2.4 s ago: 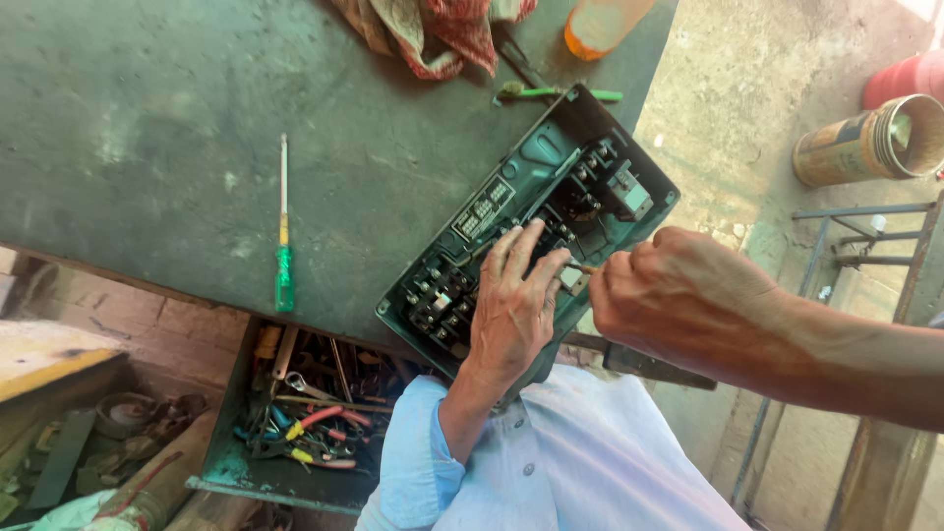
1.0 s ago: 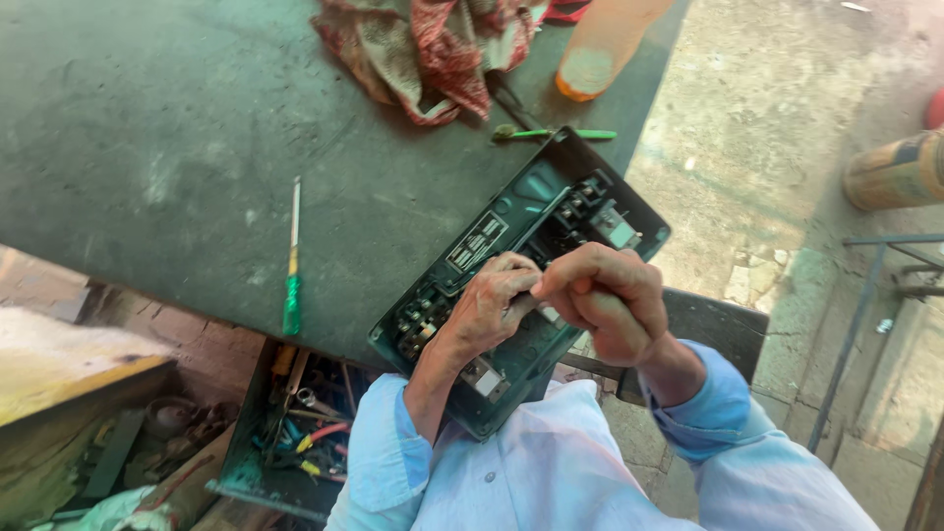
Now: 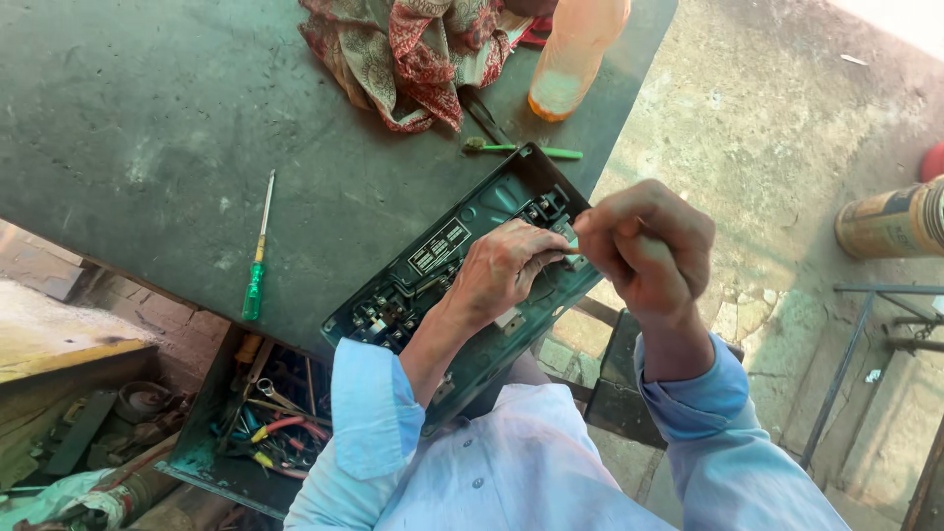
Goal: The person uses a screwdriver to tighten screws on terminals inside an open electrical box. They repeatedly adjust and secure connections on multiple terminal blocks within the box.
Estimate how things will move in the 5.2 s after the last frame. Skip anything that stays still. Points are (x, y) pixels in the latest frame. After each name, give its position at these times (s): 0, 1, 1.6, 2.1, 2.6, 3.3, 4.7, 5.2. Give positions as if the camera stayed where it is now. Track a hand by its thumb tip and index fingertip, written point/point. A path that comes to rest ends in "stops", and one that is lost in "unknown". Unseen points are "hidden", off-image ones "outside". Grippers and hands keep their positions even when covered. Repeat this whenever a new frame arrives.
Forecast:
green-handled screwdriver with a yellowish shaft sleeve: (575, 248) hidden hidden (601, 223) (616, 224) (594, 265) (589, 277) (586, 275)
left hand: (558, 257)/(567, 245) (568, 241)/(573, 227) (568, 241)/(574, 232) (570, 245)/(576, 236) (514, 230)/(536, 213) (533, 246)/(529, 215) stops
right hand: (629, 229)/(596, 222) (618, 233)/(591, 249) (628, 221)/(595, 232) (650, 214)/(624, 211) (689, 203)/(655, 202) (694, 294)/(664, 272) (662, 304)/(646, 286) (628, 287)/(619, 277)

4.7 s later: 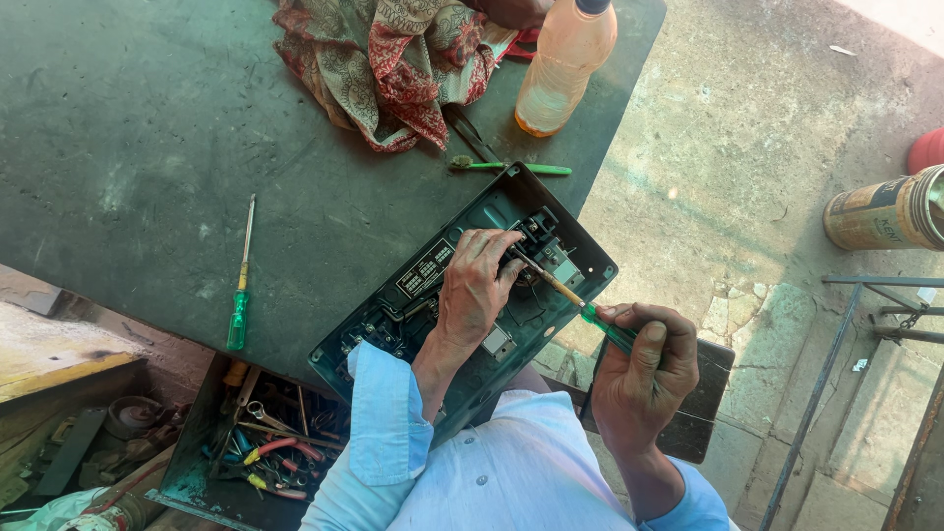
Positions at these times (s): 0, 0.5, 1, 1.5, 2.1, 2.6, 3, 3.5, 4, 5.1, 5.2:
green-handled screwdriver with a yellowish shaft sleeve: (580, 304) (577, 301) (564, 291) (554, 291) (573, 292) (573, 292) (571, 287) (562, 282) (561, 277) (582, 271) (583, 272)
left hand: (522, 266)/(518, 233) (519, 265)/(513, 233) (512, 262)/(503, 233) (509, 262)/(502, 236) (515, 259)/(503, 229) (522, 257)/(514, 228) (521, 255)/(512, 226) (520, 252)/(512, 227) (518, 251)/(512, 215) (523, 245)/(526, 221) (524, 244)/(527, 223)
right hand: (655, 331)/(638, 313) (619, 314)/(611, 303) (598, 312)/(580, 282) (588, 313)/(574, 281) (577, 310)/(599, 296) (601, 319)/(589, 288) (608, 314)/(586, 288) (594, 303)/(581, 280) (592, 290)/(573, 263) (614, 297)/(604, 268) (606, 299)/(604, 267)

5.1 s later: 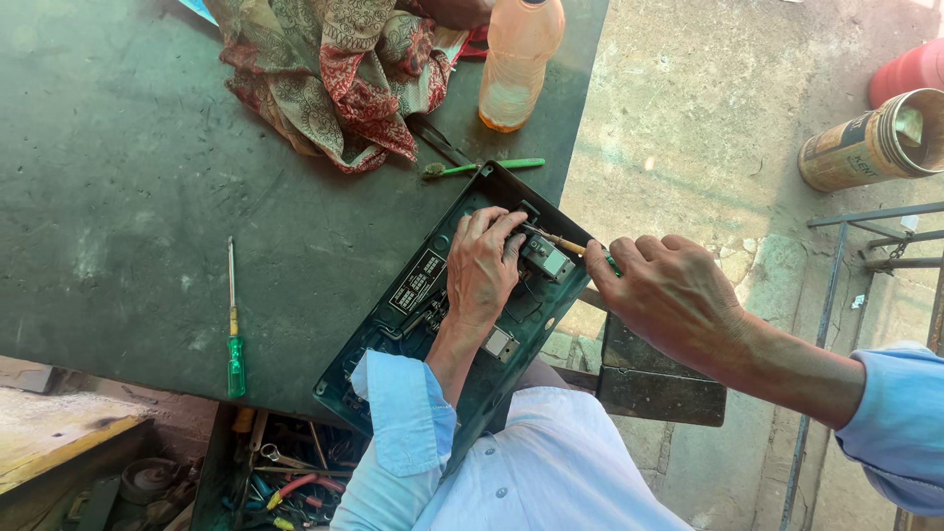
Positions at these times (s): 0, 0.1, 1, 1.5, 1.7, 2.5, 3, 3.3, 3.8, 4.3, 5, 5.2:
green-handled screwdriver with a yellowish shaft sleeve: (584, 252) (585, 253) (576, 252) (596, 257) (605, 258) (606, 305) (569, 310) (558, 313) (532, 321) (504, 319) stops
left hand: (520, 237)/(519, 213) (521, 236)/(521, 215) (515, 239)/(511, 196) (499, 239)/(507, 212) (483, 261)/(492, 236) (491, 331)/(482, 301) (506, 323)/(492, 300) (506, 322)/(496, 303) (505, 322)/(494, 302) (510, 314)/(493, 301) stops
right hand: (619, 272)/(605, 246) (612, 276)/(605, 245) (611, 269)/(593, 238) (600, 275)/(624, 271) (618, 283)/(624, 264) (634, 309)/(654, 281) (586, 319)/(608, 292) (573, 324)/(593, 295) (535, 346)/(542, 320) (537, 348)/(503, 329) stops

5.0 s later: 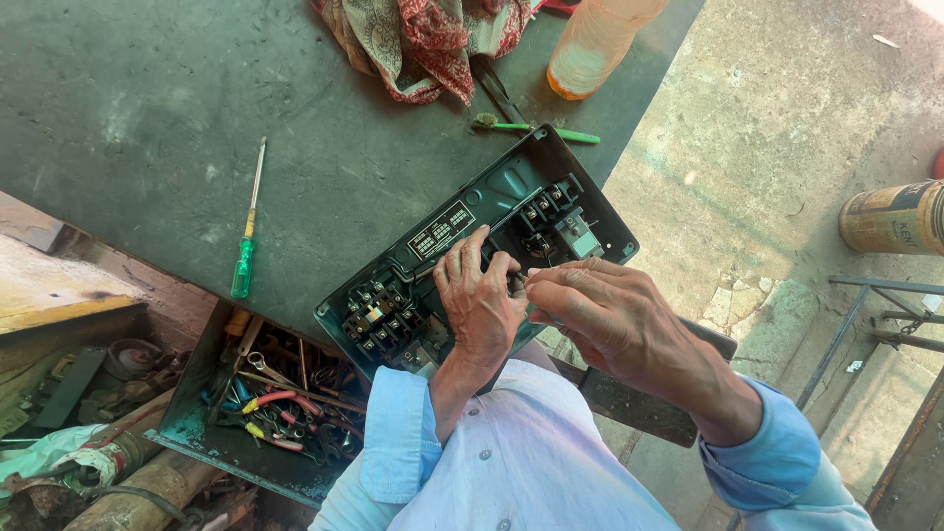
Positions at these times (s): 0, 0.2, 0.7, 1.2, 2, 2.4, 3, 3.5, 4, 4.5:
green-handled screwdriver with a yellowish shaft sleeve: (529, 280) (528, 277) (562, 280) (628, 265) (619, 257) (606, 256) (610, 253) (611, 256) (612, 254) (624, 251)
left hand: (530, 281)/(511, 269) (528, 284)/(512, 269) (516, 280)/(510, 268) (551, 267)/(546, 243) (545, 275)/(540, 252) (554, 273)/(547, 251) (559, 249)/(551, 238) (563, 264)/(553, 240) (563, 264)/(552, 240) (521, 261)/(519, 238)
right hand: (545, 315)/(530, 295) (544, 318)/(525, 290) (568, 301)/(567, 264) (635, 287)/(656, 256) (622, 270)/(661, 250) (600, 276)/(623, 256) (615, 281)/(618, 249) (611, 281)/(616, 258) (608, 272)/(626, 253) (637, 267)/(664, 243)

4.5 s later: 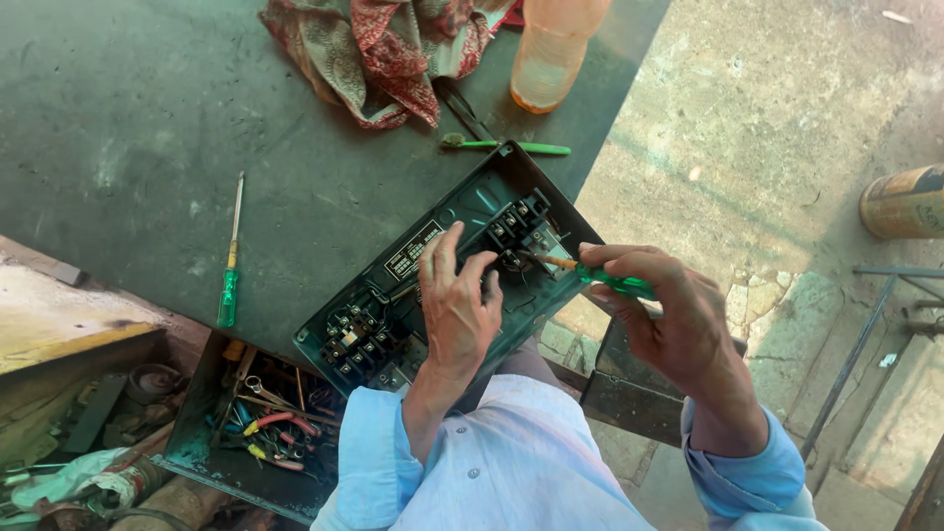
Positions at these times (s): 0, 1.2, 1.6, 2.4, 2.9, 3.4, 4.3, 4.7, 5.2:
green-handled screwdriver with a yellowish shaft sleeve: (577, 268) (513, 270) (513, 273) (545, 281) (543, 278) (526, 273) (529, 269) (540, 309) (510, 356)
left hand: (493, 276)/(489, 254) (500, 266)/(493, 255) (499, 267)/(494, 255) (515, 277)/(496, 259) (518, 274)/(496, 261) (517, 274)/(496, 259) (509, 268)/(496, 259) (427, 336)/(420, 326) (368, 378)/(358, 370)
right hand: (592, 284)/(613, 261) (526, 297)/(520, 264) (513, 297)/(521, 275) (566, 304)/(573, 276) (565, 301)/(568, 273) (550, 297)/(529, 268) (533, 288)/(539, 258) (569, 319)/(584, 297) (550, 376)/(568, 349)

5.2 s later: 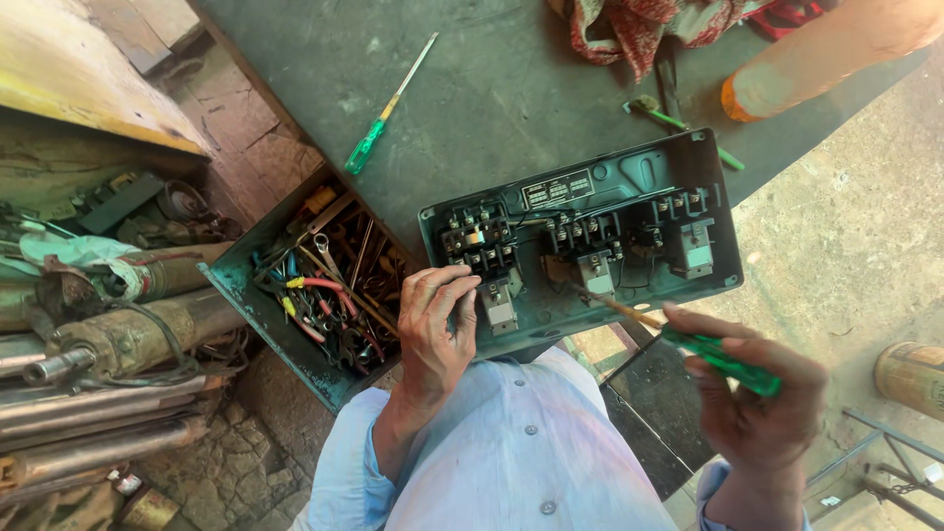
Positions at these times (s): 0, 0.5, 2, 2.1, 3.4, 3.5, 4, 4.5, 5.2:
green-handled screwdriver with a yellowish shaft sleeve: (661, 327) (544, 326) (487, 317) (485, 314) (488, 346) (483, 343) (471, 325) (458, 314) (462, 325)
left hand: (474, 291)/(473, 278) (474, 315)/(494, 289) (483, 299)/(478, 291) (483, 300)/(478, 293) (494, 290)/(458, 262) (494, 289)/(460, 262) (491, 276)/(456, 255) stops
right hand: (695, 361)/(740, 343) (570, 346)/(593, 332) (525, 392)/(551, 394) (534, 375)/(553, 386) (558, 428)/(539, 423) (515, 418)/(522, 417) (504, 407)/(512, 403) (474, 401)/(491, 399) (484, 422)/(470, 421)

